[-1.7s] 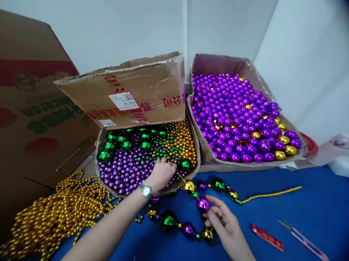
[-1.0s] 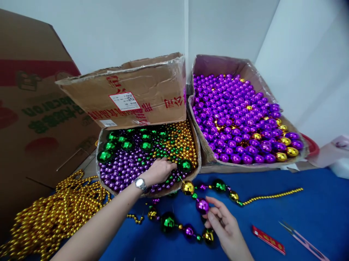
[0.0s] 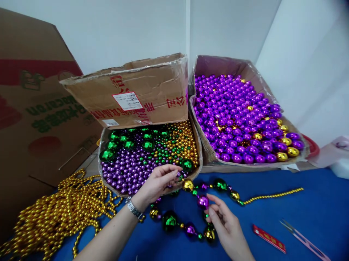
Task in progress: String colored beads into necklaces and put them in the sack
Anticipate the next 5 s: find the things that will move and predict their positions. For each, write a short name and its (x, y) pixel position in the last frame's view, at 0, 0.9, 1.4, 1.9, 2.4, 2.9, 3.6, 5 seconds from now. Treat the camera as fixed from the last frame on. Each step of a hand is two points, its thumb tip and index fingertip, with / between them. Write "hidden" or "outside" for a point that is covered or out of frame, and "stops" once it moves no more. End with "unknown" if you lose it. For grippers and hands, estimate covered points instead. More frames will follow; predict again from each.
multicolored bead necklace: (203, 206) (210, 223) (218, 218) (223, 219) (203, 222) (197, 219) (191, 217) (199, 226)
long beading needle: (184, 180) (201, 183) (210, 179) (238, 161) (256, 173) (235, 179) (303, 171) hidden
small purple bead: (181, 173) hidden hidden (231, 190) (251, 203) (233, 215) (242, 212) (242, 224)
left hand: (179, 172)/(182, 171) (201, 173)/(201, 173) (209, 167)/(209, 168) (222, 242)/(219, 209) (173, 239)/(175, 232) (235, 239)/(232, 207) (231, 225)/(224, 214) outside/(210, 233)
right hand: (210, 209)/(206, 197) (212, 195)/(203, 186) (217, 195)/(210, 189) (240, 186)/(233, 184) (257, 196)/(252, 195) (240, 210)/(232, 210) (293, 191)/(286, 188) unknown

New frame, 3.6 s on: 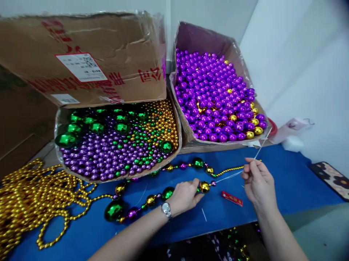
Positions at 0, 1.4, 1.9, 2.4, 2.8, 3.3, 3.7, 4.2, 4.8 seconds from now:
multicolored bead necklace: (168, 194) (177, 200) (182, 207) (178, 207) stops
long beading needle: (262, 145) hidden hidden (284, 150) (279, 136) (250, 149) (216, 163) (190, 171) (186, 175)
small purple bead: (213, 183) (211, 193) (215, 198) (216, 195) (218, 189) (218, 189) hidden hidden hidden
large green bead: (166, 146) (166, 146) (166, 146) (166, 146) (166, 146) (166, 146) (167, 147) (165, 159) (159, 172)
left hand: (203, 195)/(199, 188) (183, 227)/(185, 204) (183, 236)/(186, 209) (181, 231)/(186, 208) (173, 220)/(176, 198) (167, 196)/(171, 182) (170, 153)/(173, 140) (165, 159)/(169, 143) (153, 166)/(165, 157)

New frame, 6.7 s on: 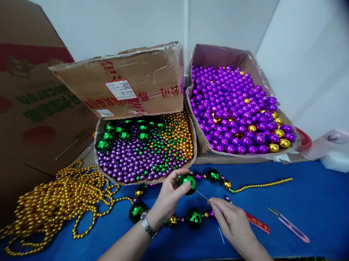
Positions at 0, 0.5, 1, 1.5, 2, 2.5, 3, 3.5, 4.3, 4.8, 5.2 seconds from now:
multicolored bead necklace: (194, 218) (194, 218) (194, 218) (194, 218) (194, 218) (197, 215) (199, 215) (201, 215) (196, 216) stops
long beading needle: (200, 194) (198, 182) (201, 179) (202, 177) (199, 180) (211, 176) (212, 170) (213, 169) (202, 175) (203, 179) (203, 179)
large green bead: (188, 184) (207, 191) (211, 188) (210, 185) (206, 187) (214, 194) (217, 195) (218, 195) (213, 196) stops
small gold bead: hidden hidden hidden (189, 163) (193, 172) hidden hidden hidden hidden hidden hidden
shiny purple bead: hidden hidden hidden hidden hidden hidden hidden (206, 137) (186, 156) (187, 165) (187, 166)
left hand: (192, 184)/(189, 172) (181, 158)/(182, 154) (189, 152)/(191, 151) (188, 162)/(188, 160) (196, 174)/(194, 169) (211, 177)/(211, 179) (213, 138)/(216, 139) (206, 133)/(208, 129) (183, 151)/(188, 149) (184, 158)/(192, 155) (185, 159)/(193, 160)
right hand: (215, 207)/(207, 203) (220, 205)/(215, 206) (223, 202)/(219, 204) (223, 199)/(216, 196) (219, 198)/(214, 193) (217, 191)/(211, 180) (223, 187)/(214, 184) (226, 191)/(217, 186) (219, 195)/(212, 188) stops

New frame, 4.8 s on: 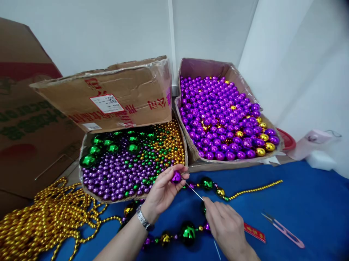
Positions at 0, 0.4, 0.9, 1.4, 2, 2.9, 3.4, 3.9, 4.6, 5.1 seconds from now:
multicolored bead necklace: (188, 232) (187, 233) (188, 233) (187, 234) (187, 234) (214, 205) (226, 193) (226, 207) (225, 202) (199, 228)
long beading needle: (194, 191) (193, 190) (195, 193) (195, 196) (196, 191) (212, 183) (221, 179) (222, 180) (222, 181) (213, 186)
large green bead: (205, 208) (206, 209) (206, 210) (206, 210) (207, 210) (222, 204) (230, 201) (223, 201) (225, 201) (220, 201)
shiny purple bead: (176, 177) (176, 179) (179, 178) (179, 182) (173, 176) (326, 259) outside hidden hidden hidden
shiny purple bead: hidden hidden hidden hidden hidden hidden hidden hidden (208, 126) (201, 160)
left hand: (173, 170)/(182, 166) (175, 172)/(182, 171) (181, 180)/(184, 171) (184, 184)/(185, 175) (171, 171)/(175, 166) outside/(346, 257) outside (344, 179)/(347, 169) (215, 128)/(214, 124) (200, 156)/(201, 154)
right hand: (209, 207)/(204, 199) (210, 209)/(205, 199) (212, 212)/(206, 201) (212, 214)/(205, 203) (217, 213)/(210, 204) unknown

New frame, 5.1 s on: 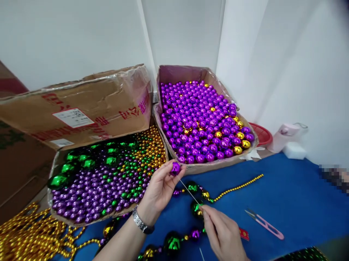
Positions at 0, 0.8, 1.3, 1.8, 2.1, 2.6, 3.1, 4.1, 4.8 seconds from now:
multicolored bead necklace: (173, 242) (171, 246) (169, 247) (170, 247) (170, 246) (170, 248) (170, 248) (173, 245) (178, 242)
long beading needle: (190, 193) (189, 199) (185, 191) (185, 190) (184, 189) (182, 191) (182, 194) hidden (278, 191)
large green bead: (197, 209) (193, 219) (192, 219) (192, 218) (192, 218) (192, 219) (192, 220) hidden (195, 213)
shiny purple bead: (175, 168) (177, 183) (193, 202) (193, 200) (193, 200) (190, 201) (191, 203) (199, 216) (191, 207)
small green bead: hidden hidden hidden hidden (164, 161) (167, 177) (167, 180) hidden hidden
left hand: (173, 165)/(175, 162) (181, 185)/(178, 177) (156, 163)/(156, 160) (161, 160)/(164, 158) (163, 162)/(166, 158) (165, 176)/(168, 172) (165, 179)/(169, 175) (206, 202)/(206, 212) (205, 191)/(204, 199)
right hand: (208, 218)/(200, 209) (204, 219)/(197, 211) (204, 218)/(198, 210) (204, 217)/(198, 208) (203, 215)/(197, 209) (201, 216)/(195, 209) (203, 219)/(196, 211) (203, 197)/(199, 195) (304, 184)/(300, 188)

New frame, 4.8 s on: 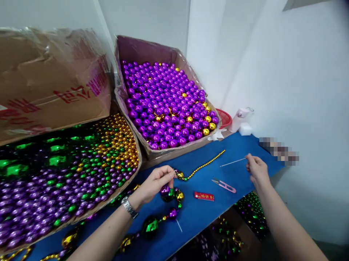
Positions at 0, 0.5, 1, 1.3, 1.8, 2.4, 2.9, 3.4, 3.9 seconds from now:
multicolored bead necklace: (152, 225) (176, 197) (169, 201) (168, 201) (167, 196) (166, 197) (155, 214) (140, 234) (133, 239)
large green bead: (168, 194) (173, 185) (172, 185) (171, 188) (169, 188) (166, 189) (162, 190) (156, 197) (154, 195)
shiny purple bead: (164, 190) (167, 181) (163, 183) (161, 187) (159, 190) (156, 192) (149, 191) hidden hidden
left hand: (176, 173)/(176, 180) (177, 166)/(177, 171) (164, 160)/(165, 164) (163, 161)/(164, 166) (163, 163)/(165, 168) (161, 167)/(162, 172) (157, 164)/(158, 168) (167, 179)/(169, 186) (162, 175)/(164, 179)
right hand: (249, 153)/(247, 156) (230, 152)/(232, 150) (224, 152)/(224, 149) (221, 151)/(222, 148) (220, 150)/(221, 147) (219, 150)/(219, 147) (206, 155)/(200, 151) (164, 175)/(156, 170) (178, 163)/(181, 176)

